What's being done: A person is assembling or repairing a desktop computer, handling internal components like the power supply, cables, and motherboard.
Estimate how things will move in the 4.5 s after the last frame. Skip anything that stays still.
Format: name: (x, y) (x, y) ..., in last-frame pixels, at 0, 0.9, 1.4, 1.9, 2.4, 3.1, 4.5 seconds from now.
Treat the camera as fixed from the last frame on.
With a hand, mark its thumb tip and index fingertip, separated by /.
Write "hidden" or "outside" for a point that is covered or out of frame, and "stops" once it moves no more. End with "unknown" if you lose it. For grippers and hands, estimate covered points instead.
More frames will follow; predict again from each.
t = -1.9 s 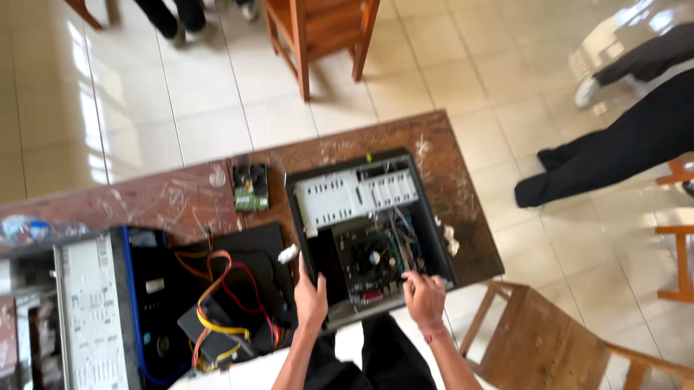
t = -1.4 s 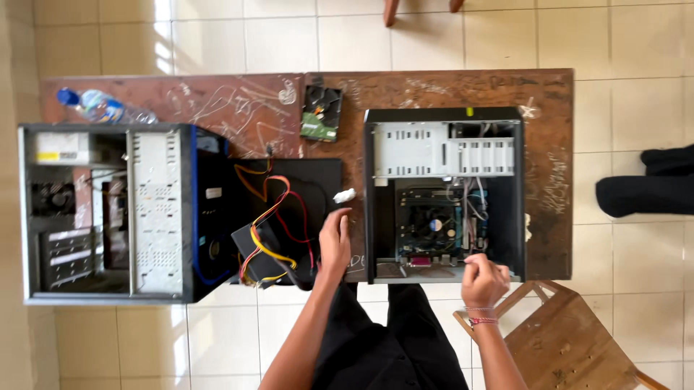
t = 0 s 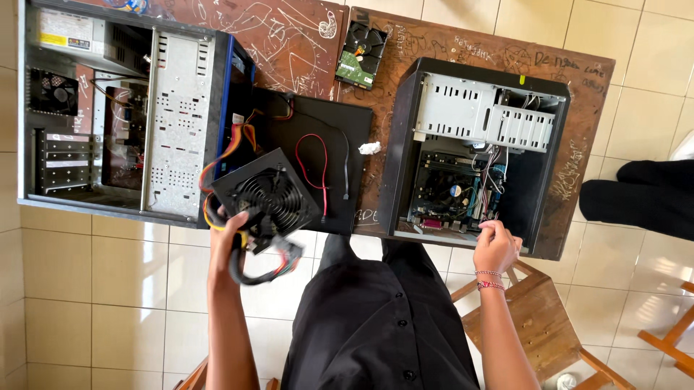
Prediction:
black power supply with colored wires: (266, 200) (250, 230) (251, 219) (258, 203) (269, 183) (278, 180) (278, 180)
black SATA data cable: (343, 134) (343, 134) (343, 134) (343, 134) (351, 119) (368, 186) (479, 260)
left hand: (251, 212)/(238, 199) (217, 255)/(229, 240) (233, 233)/(213, 214) (265, 212)/(212, 201) (289, 189)/(236, 169) (341, 163)/(371, 149) (421, 219)/(431, 216)
right hand: (492, 225)/(480, 232) (308, 173)/(305, 167) (286, 191)/(285, 185) (318, 186)/(324, 179) (349, 152)/(354, 153) (409, 233)/(405, 235) (569, 222)/(560, 218)

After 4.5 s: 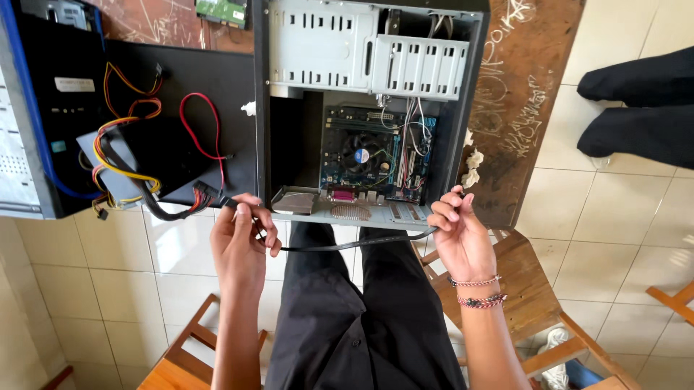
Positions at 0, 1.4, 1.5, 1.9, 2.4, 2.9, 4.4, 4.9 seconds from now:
black SATA data cable: (347, 246) (360, 309) (362, 310) (365, 307) (387, 304) (416, 324) (386, 267) (396, 205)
left hand: (242, 205)/(258, 201) (334, 224)/(354, 233) (337, 228)/(359, 236) (337, 242)/(364, 238) (347, 241)/(343, 224) (377, 260)/(371, 251) (274, 194)/(269, 196) (264, 192)/(257, 198)
right hand: (470, 193)/(458, 189) (425, 205)/(408, 193) (426, 203)/(408, 192) (433, 204)/(412, 190) (479, 199)/(476, 170) (506, 191)/(493, 169) (540, 206)/(573, 207) (567, 198)/(596, 217)

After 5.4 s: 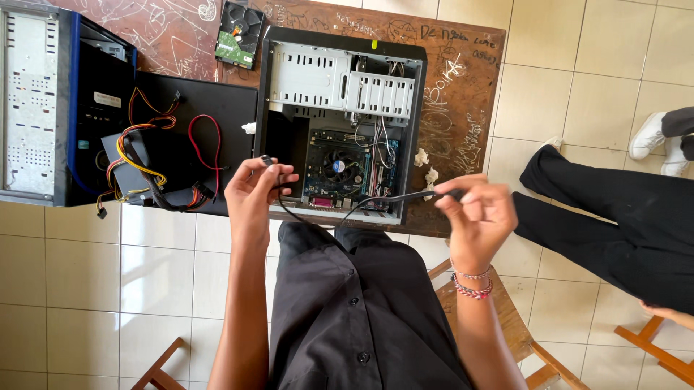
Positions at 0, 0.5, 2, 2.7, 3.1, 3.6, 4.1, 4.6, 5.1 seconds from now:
black SATA data cable: (347, 216) (327, 236) (324, 180) (333, 173) (339, 176) (333, 156) (326, 189) (337, 182) (373, 175)
left hand: (274, 166)/(273, 164) (316, 173)/(322, 158) (279, 129)/(293, 129) (269, 147)/(276, 159) (309, 146)/(311, 157) (324, 159)/(334, 149) (330, 176)/(325, 185) (329, 180)/(338, 176) (375, 164)/(374, 175)
right hand: (438, 192)/(463, 205) (379, 220)/(400, 227) (366, 163)/(370, 162) (398, 142)/(400, 144) (388, 138)/(391, 142) (347, 157)/(348, 155) (347, 157)/(348, 166) (349, 172)/(352, 175) (382, 177)/(378, 181)

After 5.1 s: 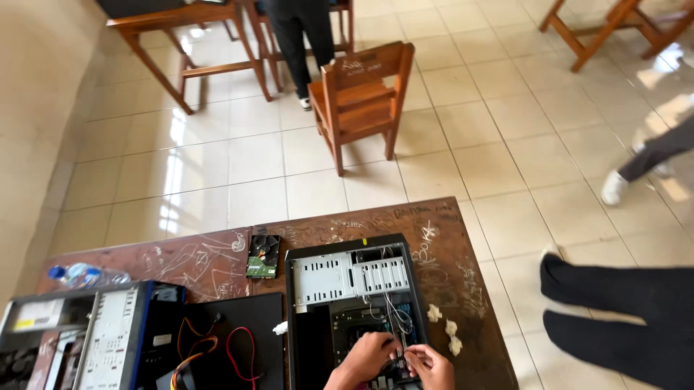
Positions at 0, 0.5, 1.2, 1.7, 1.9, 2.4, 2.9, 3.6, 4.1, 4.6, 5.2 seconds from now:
black SATA data cable: (398, 352) (390, 347) (382, 348) (358, 341) (351, 350) (337, 333) (339, 337) (347, 334) (388, 332) (394, 339) (399, 329)
left hand: (396, 343)/(398, 354) (391, 348)/(391, 353) (380, 342)/(387, 347) (406, 312)/(409, 307) (404, 304)/(408, 302) (392, 306)/(396, 307) (393, 307)/(391, 310) (399, 308)/(395, 312) (368, 322)/(372, 297) (408, 336)/(391, 306) (406, 323)/(405, 319)
right hand: (406, 350)/(405, 355) (392, 346)/(393, 344) (457, 314)/(450, 311) (443, 322)/(438, 322) (443, 322)/(437, 321) (443, 324)/(435, 324) (442, 328)/(435, 327) (439, 328)/(435, 331) (449, 339)/(436, 328) (393, 350)/(383, 353) (397, 320)/(394, 331)

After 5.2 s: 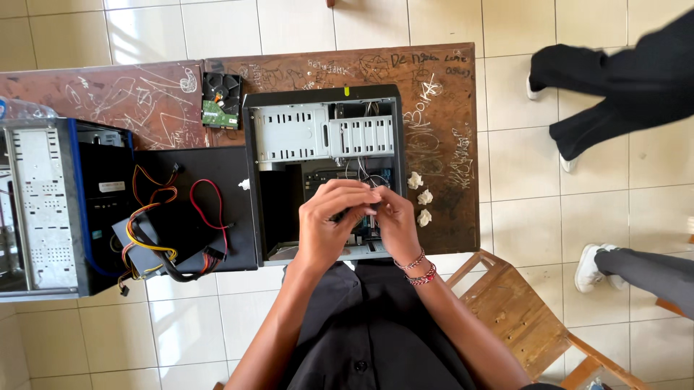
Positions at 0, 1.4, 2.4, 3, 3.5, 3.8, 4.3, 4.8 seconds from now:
black SATA data cable: (369, 209) (367, 228) (352, 237) (343, 226) (328, 211) (296, 218) (277, 241) (272, 243)
left hand: (378, 206)/(378, 201) (377, 228)/(376, 226) (360, 238)/(353, 233) (351, 228)/(338, 226) (241, 199)/(234, 191) (279, 141)/(239, 95) (283, 134)/(247, 92) (267, 150)/(252, 89)
right hand: (369, 197)/(364, 208) (368, 218)/(367, 234) (353, 234)/(346, 245) (344, 232)/(336, 232) (325, 221)/(318, 222) (274, 191)/(275, 202) (269, 174)/(265, 177) (269, 173)/(267, 173)

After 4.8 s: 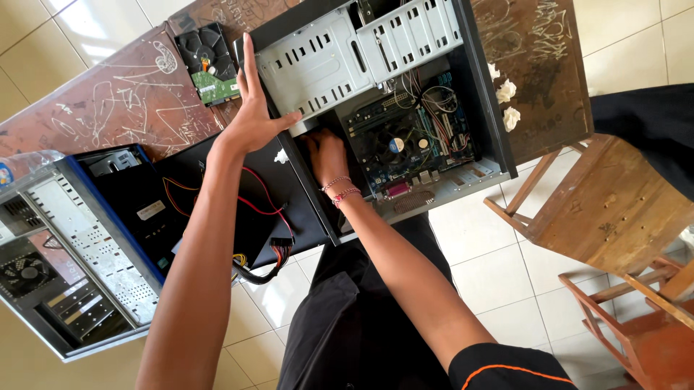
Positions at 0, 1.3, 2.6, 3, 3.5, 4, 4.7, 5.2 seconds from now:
black SATA data cable: (340, 214) (341, 217) (342, 220) (342, 218) (343, 219) (343, 221) (342, 223) (367, 201)
right hand: (306, 138)/(304, 139) (318, 144)/(311, 146) (296, 139)/(296, 146) (296, 139)/(294, 144) (299, 142)/(297, 148) (299, 140)/(292, 143) (297, 139)/(296, 142) (303, 153)/(306, 148)

